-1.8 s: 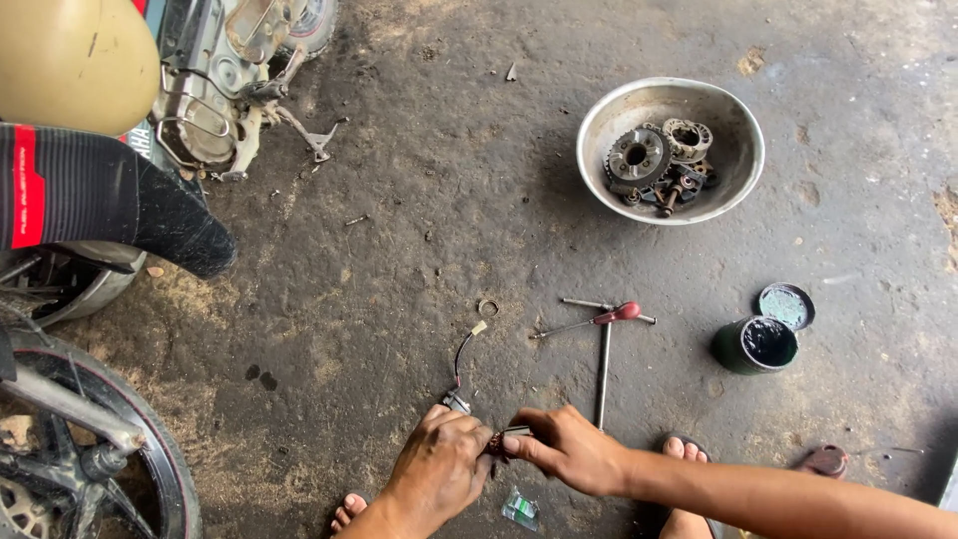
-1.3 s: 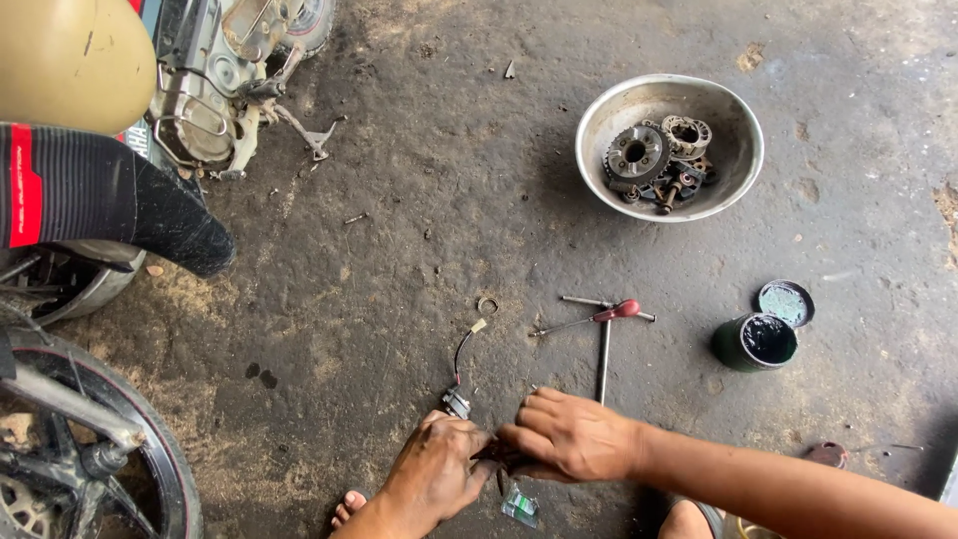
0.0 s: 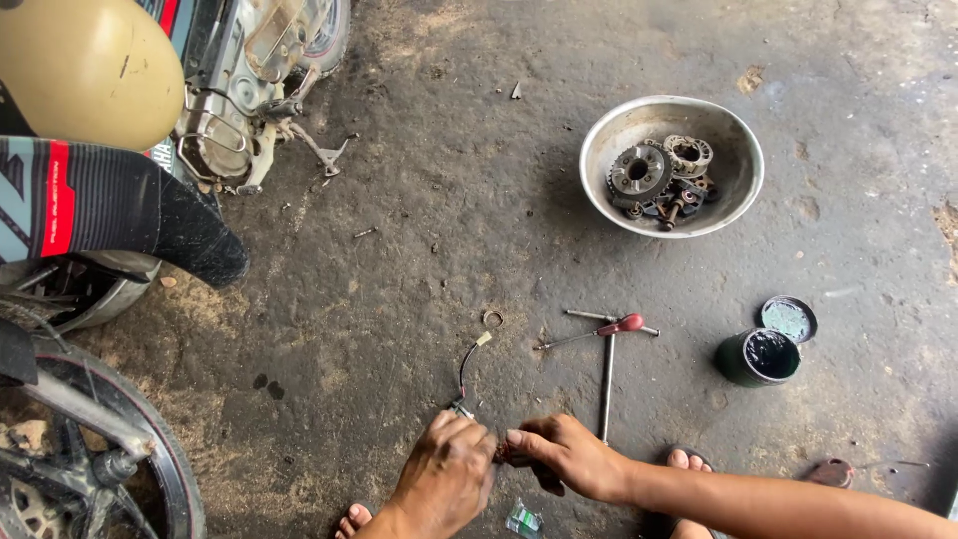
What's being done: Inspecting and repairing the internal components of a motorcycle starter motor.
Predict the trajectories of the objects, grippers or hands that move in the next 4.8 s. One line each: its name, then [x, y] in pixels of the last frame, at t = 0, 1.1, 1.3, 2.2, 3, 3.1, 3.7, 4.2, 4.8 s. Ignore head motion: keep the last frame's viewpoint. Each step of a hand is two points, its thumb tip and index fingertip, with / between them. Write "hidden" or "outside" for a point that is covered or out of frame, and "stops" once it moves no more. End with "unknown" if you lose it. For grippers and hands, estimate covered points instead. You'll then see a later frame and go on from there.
small dark strip of sandpaper: hidden hidden [509, 472] hidden [488, 451] [490, 451] [493, 457] hidden hidden
left hand: [484, 457]/[487, 447] [486, 463]/[486, 446] [490, 470]/[489, 451] [484, 459]/[485, 446] [499, 472]/[494, 438] [500, 472]/[494, 438] [506, 475]/[498, 442] [497, 478]/[501, 443] [493, 465]/[498, 441]
right hand: [513, 434]/[510, 455] [503, 454]/[500, 452] [518, 479]/[509, 428] [509, 437]/[510, 457] [526, 445]/[520, 422] [527, 451]/[522, 424] [537, 469]/[526, 436] [540, 468]/[520, 446] [527, 487]/[525, 450]

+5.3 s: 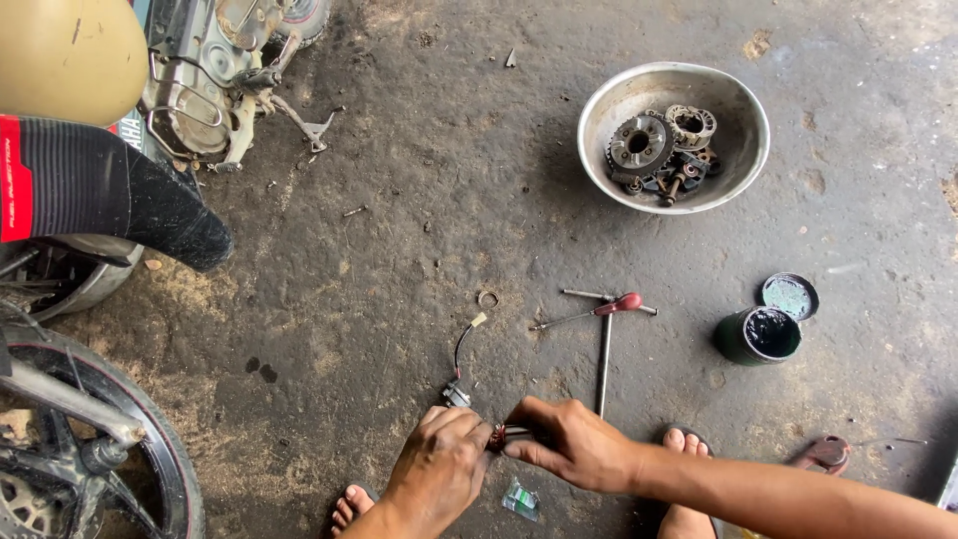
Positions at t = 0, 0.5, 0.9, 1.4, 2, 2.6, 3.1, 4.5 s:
small dark strip of sandpaper: hidden hidden hidden hidden hidden hidden [502, 450] [494, 430]
left hand: [483, 454]/[486, 430] [491, 458]/[485, 419] [484, 458]/[485, 428] [481, 463]/[479, 445] [482, 442]/[484, 424] [484, 435]/[485, 422] [485, 452]/[486, 431] [490, 458]/[491, 412]
right hand: [510, 470]/[503, 442] [517, 441]/[518, 417] [516, 460]/[517, 427] [520, 473]/[509, 441] [509, 449]/[517, 422] [515, 463]/[513, 439] [525, 453]/[503, 412] [515, 444]/[513, 438]

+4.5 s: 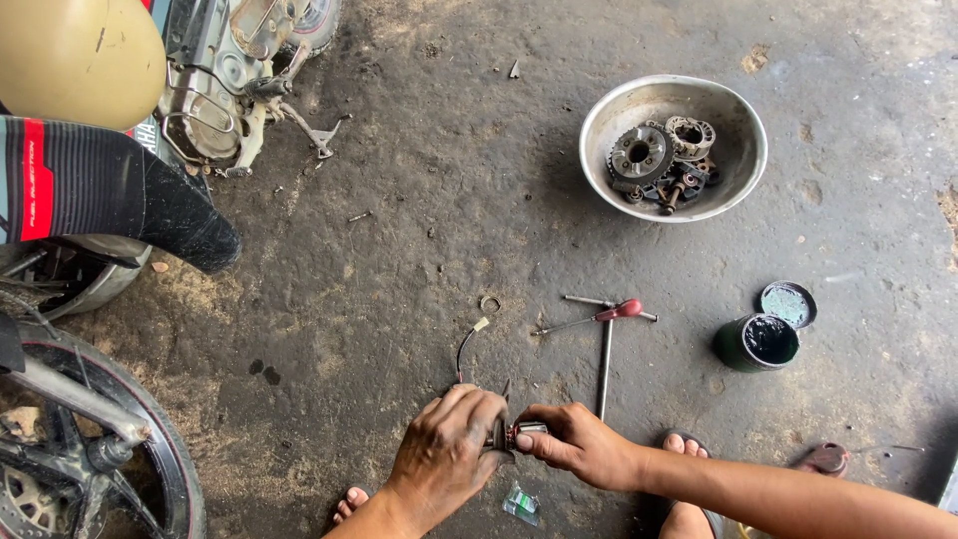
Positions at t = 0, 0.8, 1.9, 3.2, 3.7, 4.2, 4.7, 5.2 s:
starter motor armature with copper windings: [525, 431] [523, 445] [518, 446] [517, 450] [515, 457] [516, 452] [514, 435] [517, 436]
small dark strip of sandpaper: [500, 430] hidden hidden [512, 471] [515, 480] [510, 473] [510, 467] [510, 462]
left hand: [495, 457]/[497, 412] [495, 463]/[494, 448] [492, 448]/[493, 435] [499, 468]/[499, 449] [495, 473]/[493, 451] [492, 468]/[491, 448] stops
right hand: [520, 444]/[518, 439] [521, 466]/[513, 435] [516, 431]/[510, 455] [533, 474]/[512, 429] [525, 462]/[522, 426] [529, 468]/[530, 427] [521, 446]/[510, 410] [518, 451]/[518, 422]

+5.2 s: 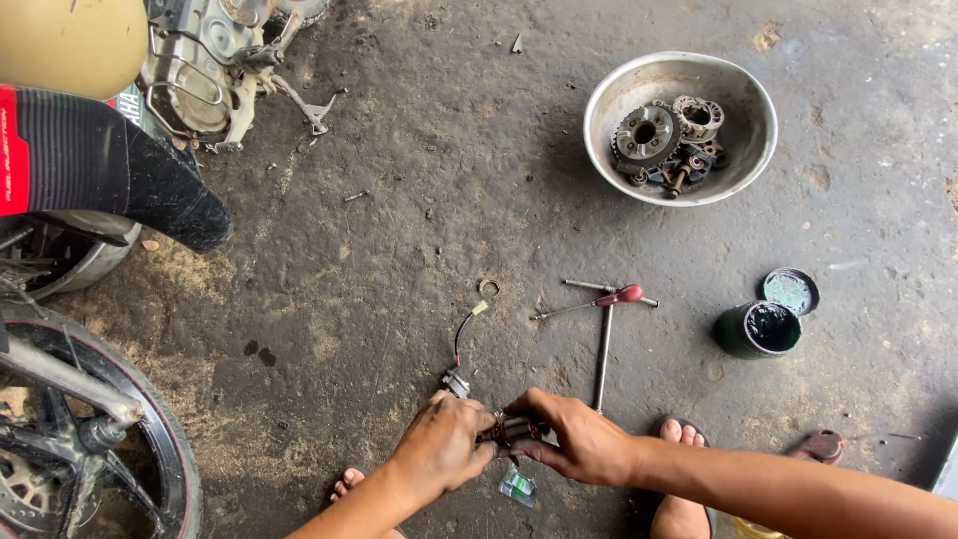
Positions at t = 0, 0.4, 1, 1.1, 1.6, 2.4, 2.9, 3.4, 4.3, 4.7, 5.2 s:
left hand: [489, 446]/[488, 436] [488, 450]/[481, 448] [487, 449]/[481, 450] [490, 452]/[478, 453] [485, 456]/[483, 450] [490, 459]/[484, 443] stops
right hand: [516, 445]/[516, 416] [514, 422]/[520, 434] [505, 437]/[520, 434] [510, 427]/[517, 429] [509, 440]/[526, 447] [515, 423]/[515, 423] [515, 456]/[511, 405] [506, 476]/[496, 425] [509, 428]/[510, 446] [510, 429]/[517, 446] [515, 470]/[510, 411]

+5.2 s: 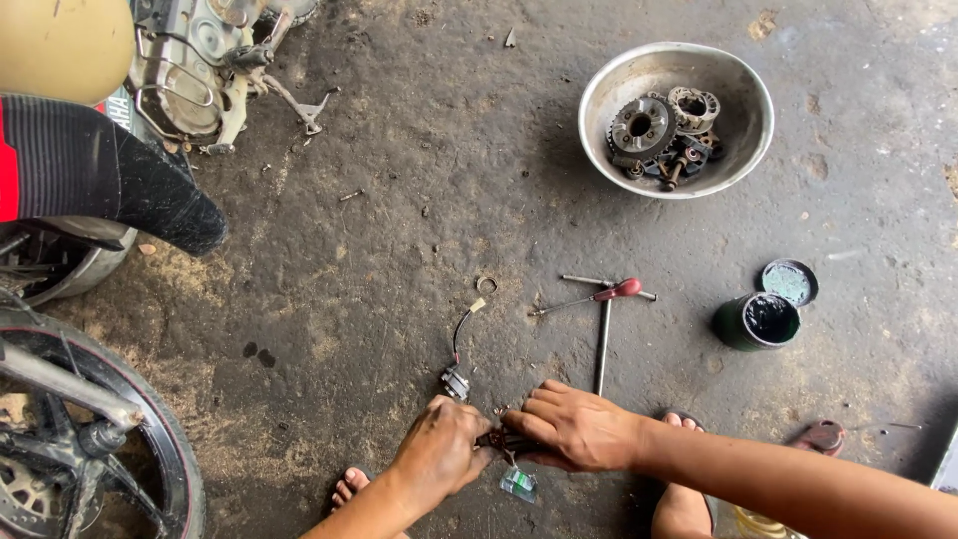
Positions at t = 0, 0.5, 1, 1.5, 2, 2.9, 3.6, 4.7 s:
starter motor armature with copper windings: [509, 439] [509, 439] [506, 447] [510, 449] [518, 447] [529, 434] [521, 429] [525, 437]
small dark strip of sandpaper: [507, 457] [505, 460] [503, 463] [501, 467] [498, 458] [492, 439] [489, 443] hidden
left hand: [486, 454]/[482, 440] [483, 456]/[477, 450] [481, 460]/[476, 450] [487, 467]/[475, 455] [504, 474]/[494, 441] [494, 459]/[496, 435] stops
right hand: [512, 471]/[508, 411] [506, 469]/[507, 437] [503, 441]/[513, 455] [519, 474]/[508, 420] [515, 411]/[519, 455] [529, 404]/[529, 441] [527, 437]/[516, 424] [533, 460]/[523, 427]

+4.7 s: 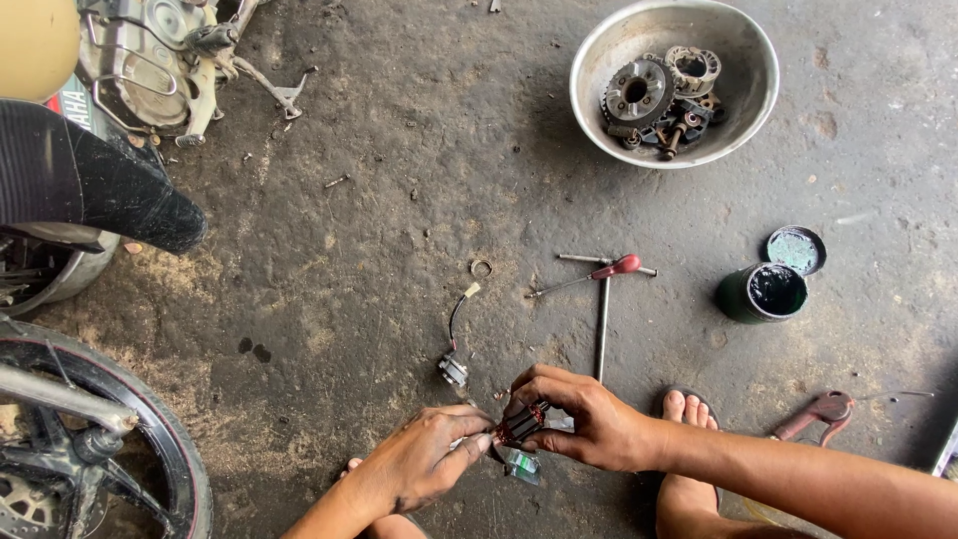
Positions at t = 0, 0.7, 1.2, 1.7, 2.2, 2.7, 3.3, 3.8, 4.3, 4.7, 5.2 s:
starter motor armature with copper windings: [519, 425] [508, 440] [513, 431] [507, 439] [509, 450] [509, 421] [508, 397] [512, 407] [514, 396] [506, 396] [500, 384]
left hand: [484, 446]/[490, 435] [496, 469]/[501, 447] [483, 439]/[490, 418] [490, 464]/[495, 441] [501, 467]/[501, 451] [486, 432]/[489, 424] [480, 404]/[486, 394] [483, 414]/[484, 409] [480, 402]/[483, 399] [482, 401]/[482, 401] [479, 396]/[476, 395]
right hand: [528, 450]/[517, 417] [532, 470]/[505, 452] [513, 422]/[522, 422] [529, 472]/[502, 445] [539, 464]/[516, 450] [516, 426]/[527, 405] [504, 439]/[504, 386] [510, 410]/[513, 398] [497, 411]/[526, 420] [493, 405]/[505, 397] [492, 379]/[507, 399]

